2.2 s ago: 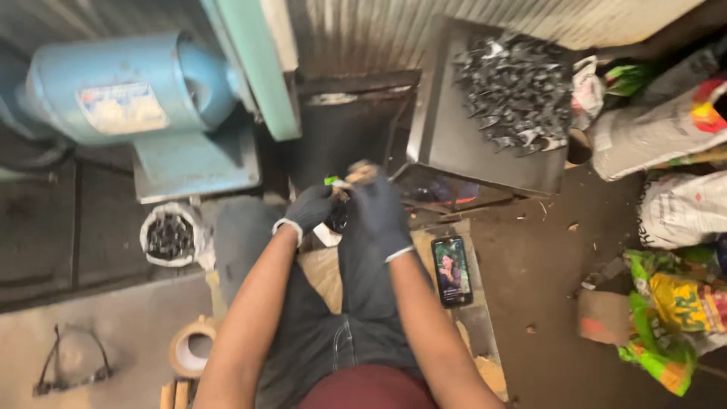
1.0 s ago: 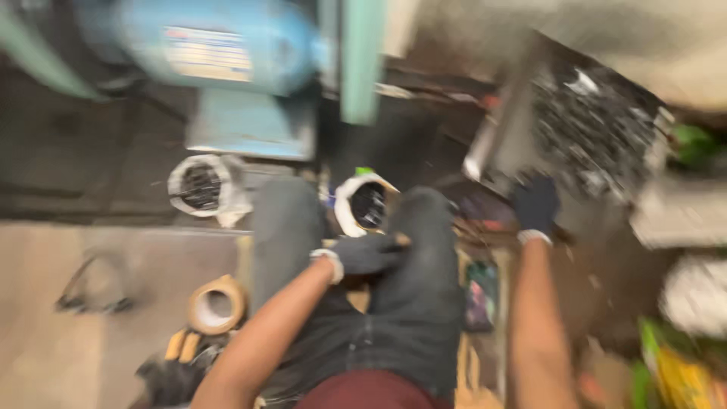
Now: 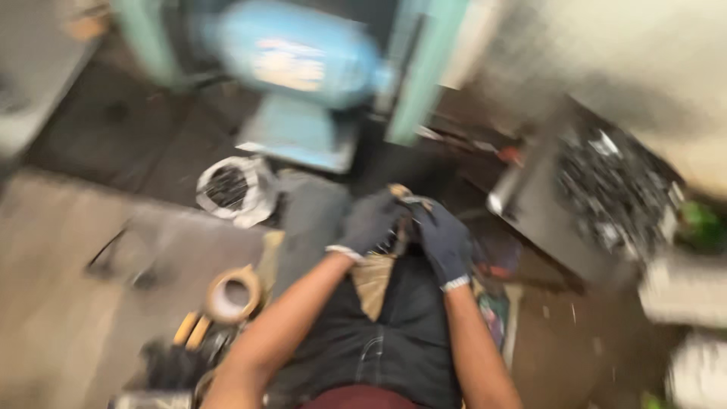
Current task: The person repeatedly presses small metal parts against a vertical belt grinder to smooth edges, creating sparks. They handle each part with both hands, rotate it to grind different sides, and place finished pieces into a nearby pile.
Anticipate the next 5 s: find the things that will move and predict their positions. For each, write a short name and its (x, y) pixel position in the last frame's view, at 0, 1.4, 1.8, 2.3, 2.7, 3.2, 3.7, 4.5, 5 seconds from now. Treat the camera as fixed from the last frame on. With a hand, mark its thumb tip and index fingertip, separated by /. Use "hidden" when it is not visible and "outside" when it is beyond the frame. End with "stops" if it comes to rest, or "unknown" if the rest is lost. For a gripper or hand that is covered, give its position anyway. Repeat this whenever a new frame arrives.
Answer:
small dark forked metal part: (409, 201) (394, 174) (409, 189) (386, 172) (390, 180) (399, 185) (405, 191) (383, 176) (393, 173)
left hand: (403, 208)/(403, 191) (389, 174)/(382, 180) (403, 192)/(389, 196) (383, 173)/(384, 178) (392, 179)/(385, 189) (393, 191)/(395, 177) (389, 194)/(399, 180) (379, 178)/(371, 186) (393, 177)/(386, 189)
right hand: (420, 210)/(416, 200) (403, 177)/(397, 175) (415, 196)/(415, 189) (394, 179)/(391, 181) (400, 188)/(396, 191) (399, 193)/(401, 188) (398, 199)/(402, 186) (390, 180)/(387, 183) (408, 177)/(404, 175)

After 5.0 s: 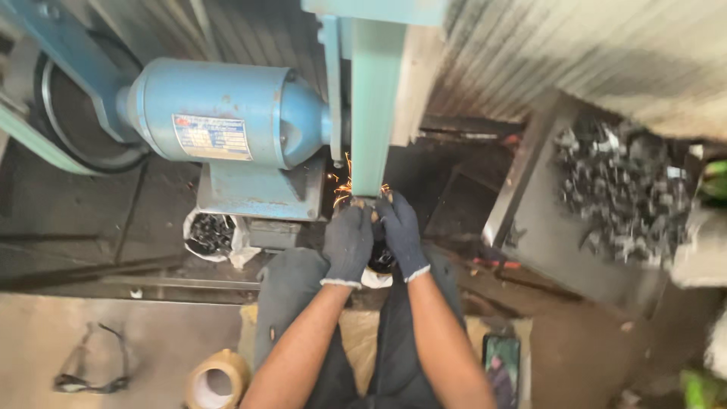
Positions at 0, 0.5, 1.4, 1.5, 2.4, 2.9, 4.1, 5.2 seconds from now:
small dark forked metal part: (367, 201) (378, 208) (365, 203) (366, 201) (371, 223) (366, 200) hidden hidden
small dark forked metal part: (515, 235) (515, 235) (515, 235) (515, 235) (515, 235) (515, 235) (525, 223) (415, 312)
left hand: (367, 207)/(363, 217) (371, 212)/(367, 209) (360, 204)/(364, 211) (360, 202)/(364, 208) (362, 220)/(363, 227) (360, 206)/(365, 208) (379, 249)/(372, 239) (400, 323)/(409, 302)
right hand: (383, 204)/(379, 201) (376, 227)/(380, 201) (365, 207)/(357, 202) (366, 208)/(359, 199) (366, 240)/(363, 213) (365, 209)/(359, 200) (495, 223)/(513, 220) (527, 385)/(551, 362)

